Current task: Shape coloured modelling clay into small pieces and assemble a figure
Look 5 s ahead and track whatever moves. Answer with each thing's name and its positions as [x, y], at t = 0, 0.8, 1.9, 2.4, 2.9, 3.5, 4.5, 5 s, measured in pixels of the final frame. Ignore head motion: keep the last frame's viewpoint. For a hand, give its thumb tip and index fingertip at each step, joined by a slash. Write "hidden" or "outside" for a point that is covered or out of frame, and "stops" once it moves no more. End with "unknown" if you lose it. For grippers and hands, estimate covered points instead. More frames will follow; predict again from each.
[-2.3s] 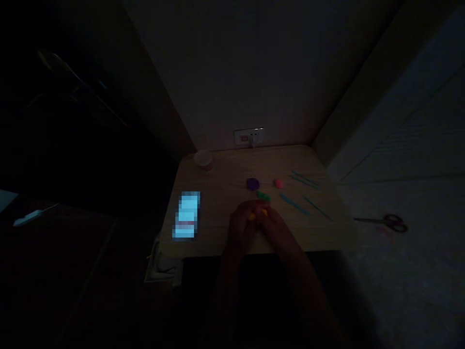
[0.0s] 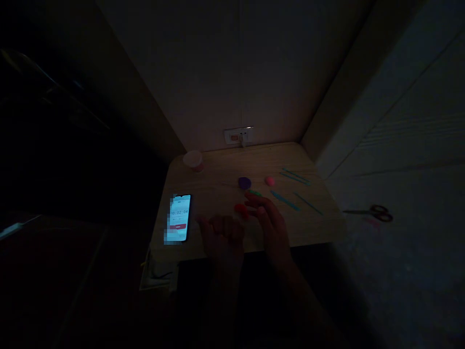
yellow-orange clay piece: hidden [217, 226] hidden hidden [262, 203] [225, 215] hidden hidden
left hand: [198, 210]/[218, 239] [203, 205]/[222, 235] [213, 208]/[233, 211] [226, 205]/[249, 198] [249, 217]/[243, 203] [236, 215]/[232, 206] [220, 205]/[246, 203] [242, 213]/[257, 213]
right hand: [258, 205]/[249, 200] [267, 201]/[257, 198] [219, 236]/[212, 218] [293, 182]/[278, 206] [281, 182]/[263, 198] [268, 208]/[249, 200] [237, 233]/[230, 208] [325, 184]/[295, 216]

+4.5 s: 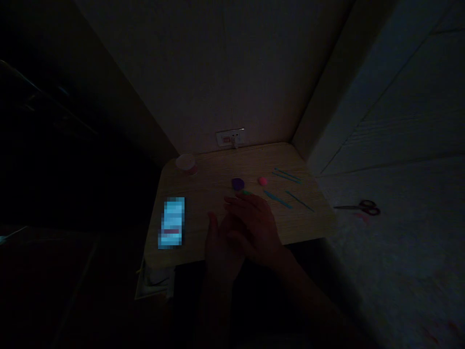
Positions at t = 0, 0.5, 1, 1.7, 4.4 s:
left hand: [214, 206]/[239, 204] [234, 213]/[250, 213] [242, 217]/[245, 212] [213, 219]/[226, 229] unknown
right hand: [230, 233]/[222, 209] [312, 182]/[286, 214] [292, 179]/[278, 205] [275, 192]/[242, 203] [225, 214]/[230, 174]

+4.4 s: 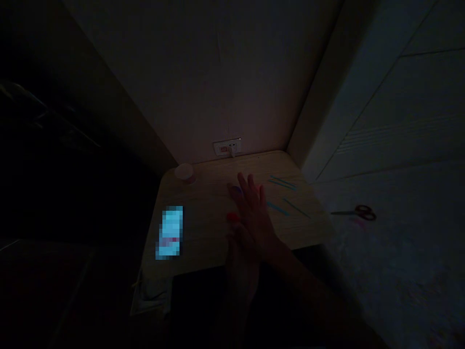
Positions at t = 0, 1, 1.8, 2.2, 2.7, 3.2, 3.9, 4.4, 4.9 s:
yellow-orange clay piece: hidden [217, 197] [215, 208] stops
red clay piece: hidden hidden hidden [236, 209] [236, 203] [264, 184] [245, 172] [230, 188] [225, 191]
pink paper cup: [185, 174] [185, 174] [185, 174] [185, 174] [185, 174] [183, 174] [210, 181] [227, 193] [223, 194]
right hand: [222, 223]/[226, 184] [229, 222]/[225, 216] [268, 189]/[270, 214] [252, 200]/[237, 204] [241, 202]/[238, 199] [265, 183]/[264, 181] [248, 173]/[248, 168] [232, 187]/[228, 186] [229, 181]/[225, 183]

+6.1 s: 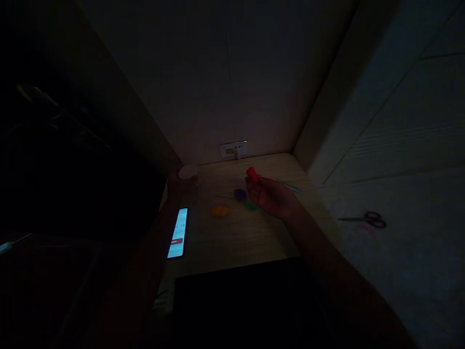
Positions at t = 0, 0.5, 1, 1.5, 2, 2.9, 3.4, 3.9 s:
red clay piece: [252, 175] [246, 196] [232, 221] [241, 237] [245, 233] [258, 228] [276, 231] [255, 223]
left hand: [198, 178]/[184, 169] [202, 179]/[193, 169] [239, 224]/[241, 218] [243, 240]/[244, 239] [247, 231]/[249, 224] [257, 235]/[263, 220] [266, 252]/[260, 229] [259, 236]/[255, 216]
right hand: [253, 177]/[251, 174] [253, 194]/[250, 194] [240, 218]/[238, 216] [243, 231]/[246, 232] [249, 228]/[246, 232] [254, 229]/[251, 225] [283, 199]/[285, 226] [275, 196]/[260, 207]

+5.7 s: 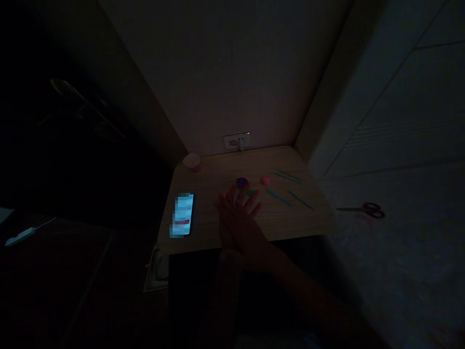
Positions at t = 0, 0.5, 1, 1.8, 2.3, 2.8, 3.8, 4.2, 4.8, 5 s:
red clay piece: hidden hidden hidden [233, 223] [234, 219] [234, 215] [234, 207] [232, 208] hidden hidden
left hand: [243, 204]/[242, 182] [218, 205]/[245, 186] [240, 203]/[242, 183] [218, 199]/[228, 194] [220, 197]/[231, 196] [221, 200]/[237, 197] [242, 209]/[240, 204] [235, 202]/[238, 214] [236, 203]/[250, 202] [245, 203]/[254, 206]
right hand: [209, 257]/[208, 206] [231, 212]/[225, 184] [209, 239]/[211, 198] [231, 245]/[224, 219] [238, 227]/[233, 207] [281, 186]/[277, 212] [283, 189]/[243, 195] [275, 191]/[244, 192] [245, 204]/[243, 206] [265, 190]/[265, 210]

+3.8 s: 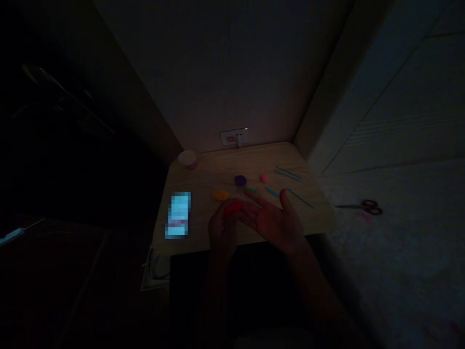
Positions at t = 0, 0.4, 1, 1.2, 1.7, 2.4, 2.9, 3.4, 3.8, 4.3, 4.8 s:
red clay piece: [232, 207] [230, 209] hidden hidden hidden hidden [249, 219] [235, 205] [240, 205] [239, 213] [245, 212]
left hand: [241, 210]/[238, 204] [234, 203]/[237, 214] [234, 203]/[249, 202] [243, 203]/[253, 205] [227, 192]/[241, 186] [228, 201]/[251, 188] [234, 202]/[243, 217] [226, 201]/[228, 205] [243, 207]/[242, 202] [241, 206]/[240, 216] [247, 216]/[246, 207]
right hand: [284, 188]/[241, 194] [276, 190]/[243, 191] [244, 204]/[242, 206] [265, 189]/[265, 210] [234, 210]/[228, 200] [240, 208]/[234, 174] [267, 199]/[266, 174] [246, 213]/[242, 204] [244, 213]/[242, 200] [241, 217]/[236, 214] [248, 209]/[253, 226]

